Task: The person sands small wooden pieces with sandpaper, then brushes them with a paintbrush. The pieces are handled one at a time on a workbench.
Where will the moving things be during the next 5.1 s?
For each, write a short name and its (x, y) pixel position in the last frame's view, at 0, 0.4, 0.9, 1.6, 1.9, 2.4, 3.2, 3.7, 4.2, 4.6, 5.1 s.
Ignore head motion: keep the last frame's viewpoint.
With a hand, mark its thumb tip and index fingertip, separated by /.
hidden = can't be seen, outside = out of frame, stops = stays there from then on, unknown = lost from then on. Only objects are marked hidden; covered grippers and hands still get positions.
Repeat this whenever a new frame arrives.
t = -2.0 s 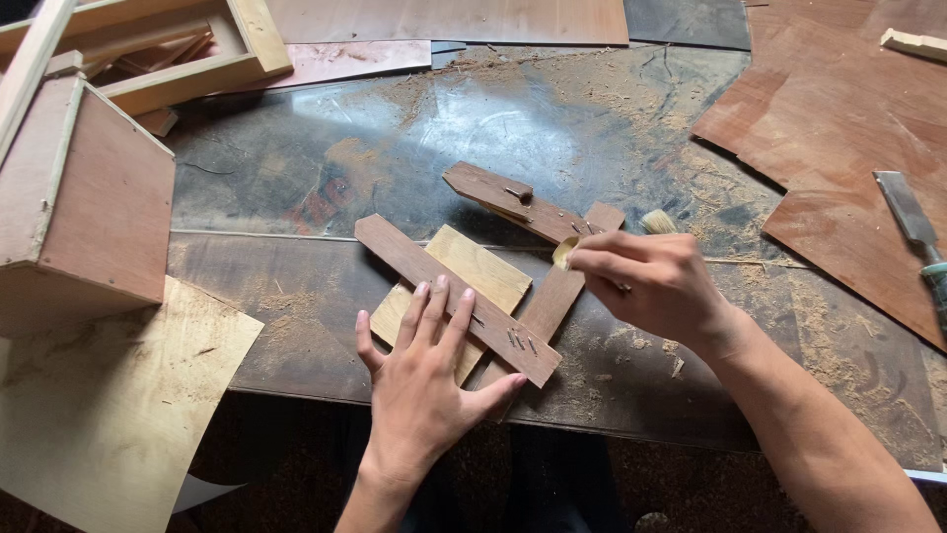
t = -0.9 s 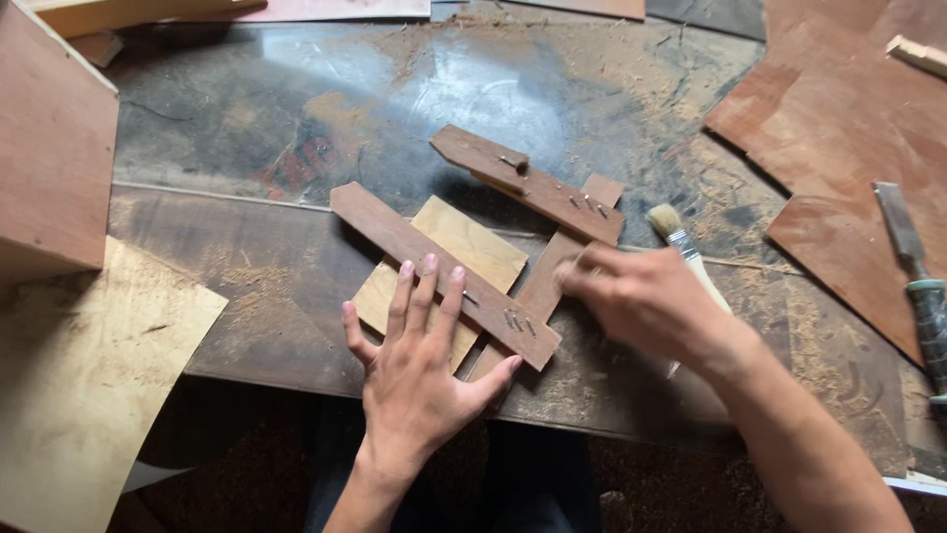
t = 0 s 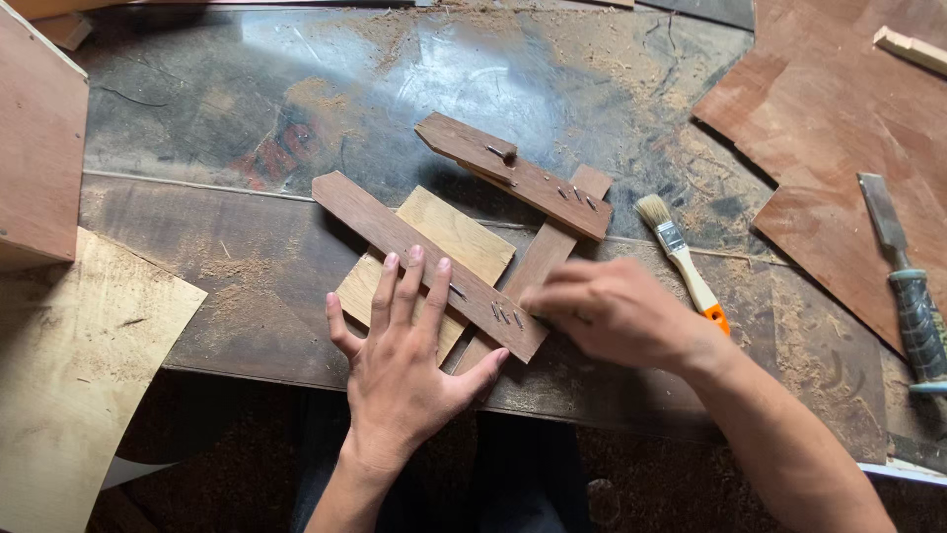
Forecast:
crumpled yellow sandpaper: (547, 261) (533, 271) (514, 284) (546, 245) (561, 226) (521, 290) (697, 133) stops
paintbrush with orange-tipped handle: (685, 265) (685, 265) (685, 265) (685, 265) (685, 265) (685, 265) (697, 222) (624, 254) (653, 251) (638, 240) (652, 252)
right hand: (554, 305)/(535, 308) (538, 276)/(529, 278) (543, 283)/(524, 278) (553, 265)/(542, 254) (560, 242)/(557, 232) (532, 301)/(518, 287) (691, 242)/(706, 248) (642, 261)/(629, 255) (631, 246)/(618, 254) (613, 247)/(598, 244) (617, 232)/(608, 247)

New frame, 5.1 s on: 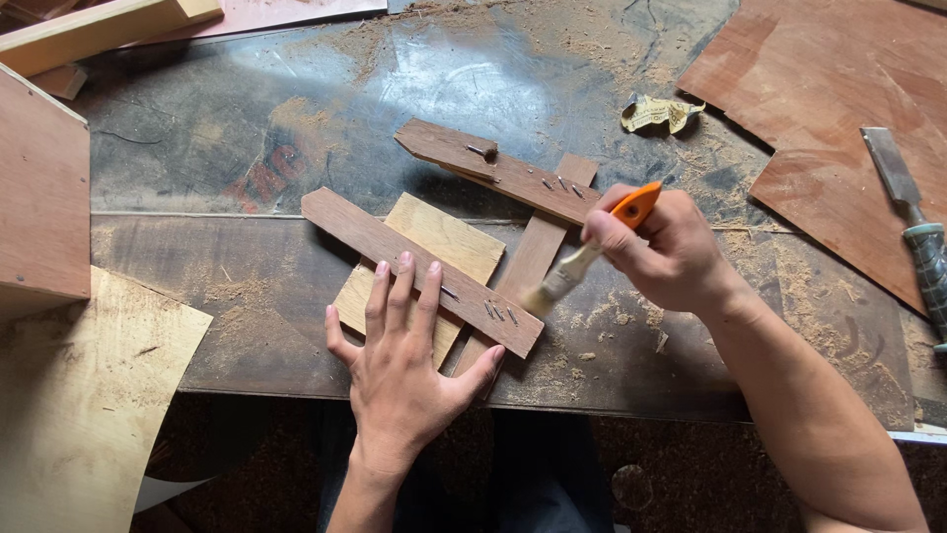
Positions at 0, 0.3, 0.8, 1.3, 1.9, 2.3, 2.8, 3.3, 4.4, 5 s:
paintbrush with orange-tipped handle: (590, 249) (575, 233) (600, 239) (594, 200) (608, 198) (622, 200) (621, 204) (632, 202) (656, 148) (659, 157)
right hand: (591, 224)/(585, 240) (591, 220)/(580, 229) (607, 203)/(597, 230) (611, 196)/(601, 211) (624, 179)/(613, 203) (636, 173)/(622, 191) (630, 193)/(619, 193) (645, 175)/(632, 189) (668, 135)/(652, 148) (670, 134)/(659, 148)

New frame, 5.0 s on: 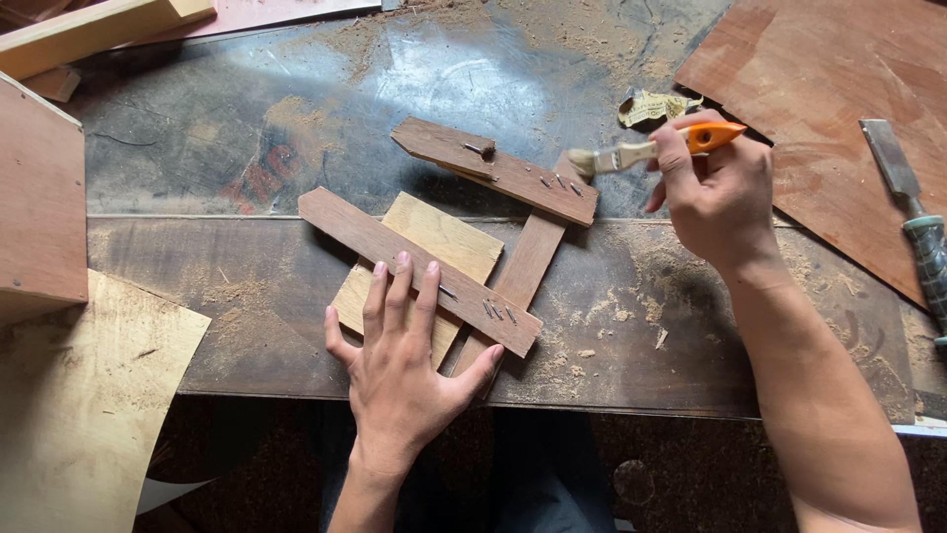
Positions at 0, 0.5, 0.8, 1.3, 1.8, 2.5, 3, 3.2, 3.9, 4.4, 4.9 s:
paintbrush with orange-tipped handle: (651, 150) (671, 136) (686, 152) (687, 151) (684, 159) (692, 140) (658, 142) (667, 137) (646, 152) (631, 168) (609, 177)
right hand: (665, 126)/(654, 140) (682, 120)/(668, 137) (706, 112)/(688, 139) (708, 110)/(689, 153) (702, 112)/(685, 149) (712, 109)/(683, 141) (675, 122)/(653, 156) (685, 121)/(659, 148) (662, 131)/(639, 156) (644, 141)/(623, 160) (628, 150)/(602, 166)

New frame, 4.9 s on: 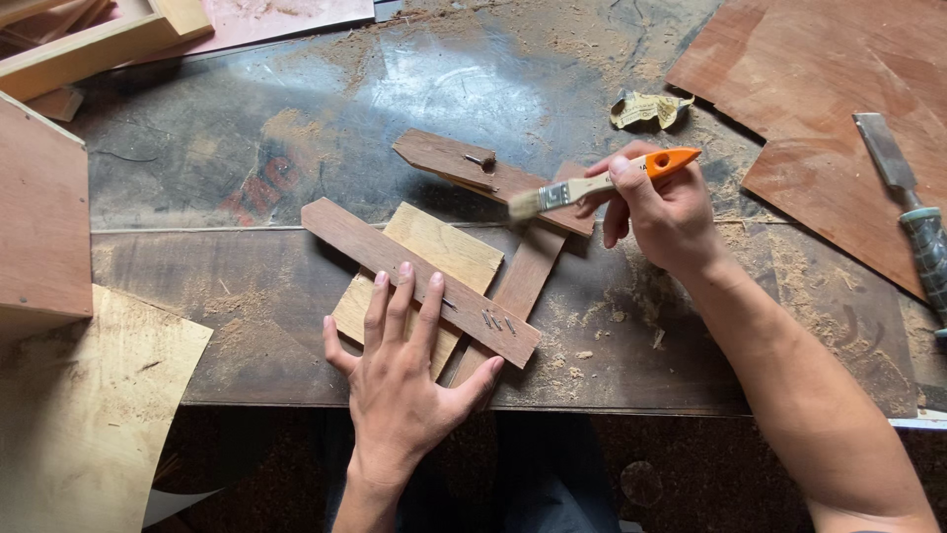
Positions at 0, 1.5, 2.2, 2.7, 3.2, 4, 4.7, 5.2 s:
paintbrush with orange-tipped handle: (599, 184) (584, 157) (533, 209) (541, 191) (519, 183) (525, 193) (560, 234) (552, 236)
nailed wooden picket assembly: (484, 249) (506, 268) stops
left hand: (502, 373)/(440, 282) (519, 396)/(460, 296) stops
right hand: (616, 157)/(592, 173) (589, 174)/(564, 174) (544, 206)/(526, 188) (540, 204)/(526, 176) (510, 214)/(497, 177) (520, 213)/(515, 170) (566, 217)/(549, 214) (556, 216)/(537, 215)

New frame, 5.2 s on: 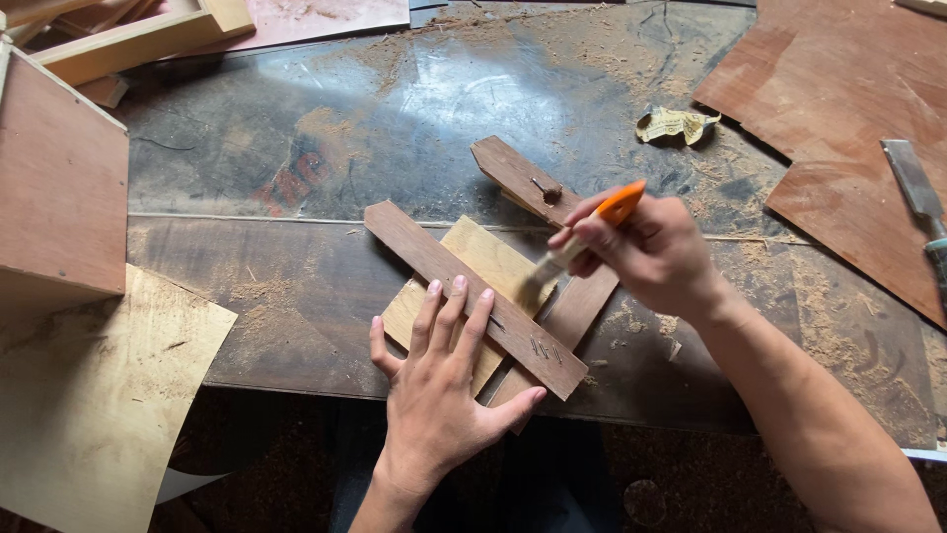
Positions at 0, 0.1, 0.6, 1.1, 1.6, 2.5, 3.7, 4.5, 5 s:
paintbrush with orange-tipped handle: (579, 243) (571, 230) (580, 244) (574, 244) (543, 244) (554, 242) (517, 329) (429, 278) (380, 233)
left hand: (542, 402)/(488, 296) (542, 402)/(488, 297) (541, 402)/(489, 296) (543, 402)/(490, 296) (546, 401)/(494, 293) (541, 399)/(485, 296) (542, 341)/(535, 328) (461, 280)/(454, 275) (422, 238)/(416, 233)
right hand: (585, 223)/(565, 222) (584, 230)/(567, 219) (594, 227)/(562, 217) (576, 235)/(564, 239) (532, 262)/(516, 235) (554, 244)/(549, 232) (569, 233)/(558, 227) (540, 276)/(542, 265) (541, 268)/(542, 263)

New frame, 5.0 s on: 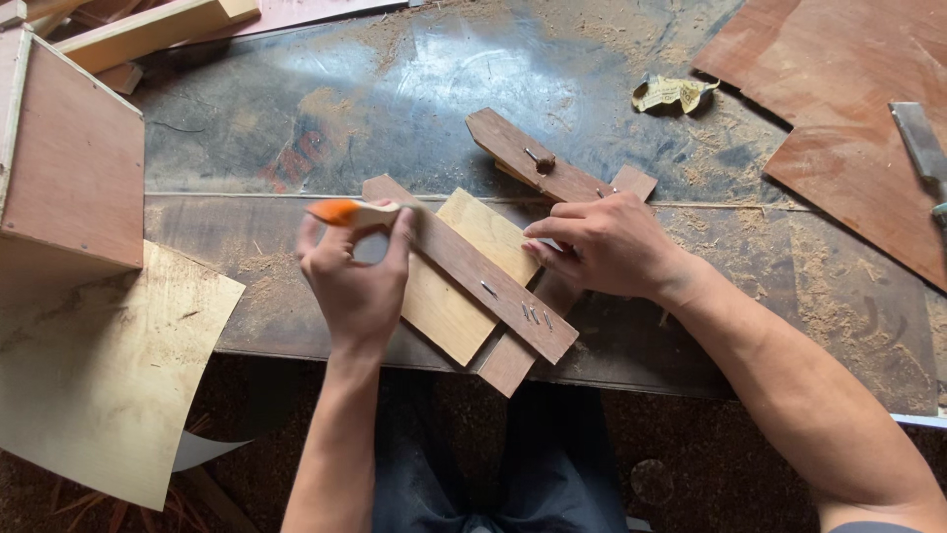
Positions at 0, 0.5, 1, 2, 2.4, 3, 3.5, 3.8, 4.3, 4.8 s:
paintbrush with orange-tipped handle: (368, 215) (334, 187) (396, 296) (345, 328) (421, 409) (495, 437) (503, 431) (483, 402) (482, 377) (483, 367)
left hand: (409, 219)/(404, 214) (369, 191)/(354, 184) (432, 307)/(422, 294) (385, 325)/(372, 312) (460, 404)/(457, 386) (511, 414)/(511, 392) (527, 411)/(526, 393) (504, 377)/(507, 359) (522, 371)/(518, 356) (518, 366)/(519, 343)

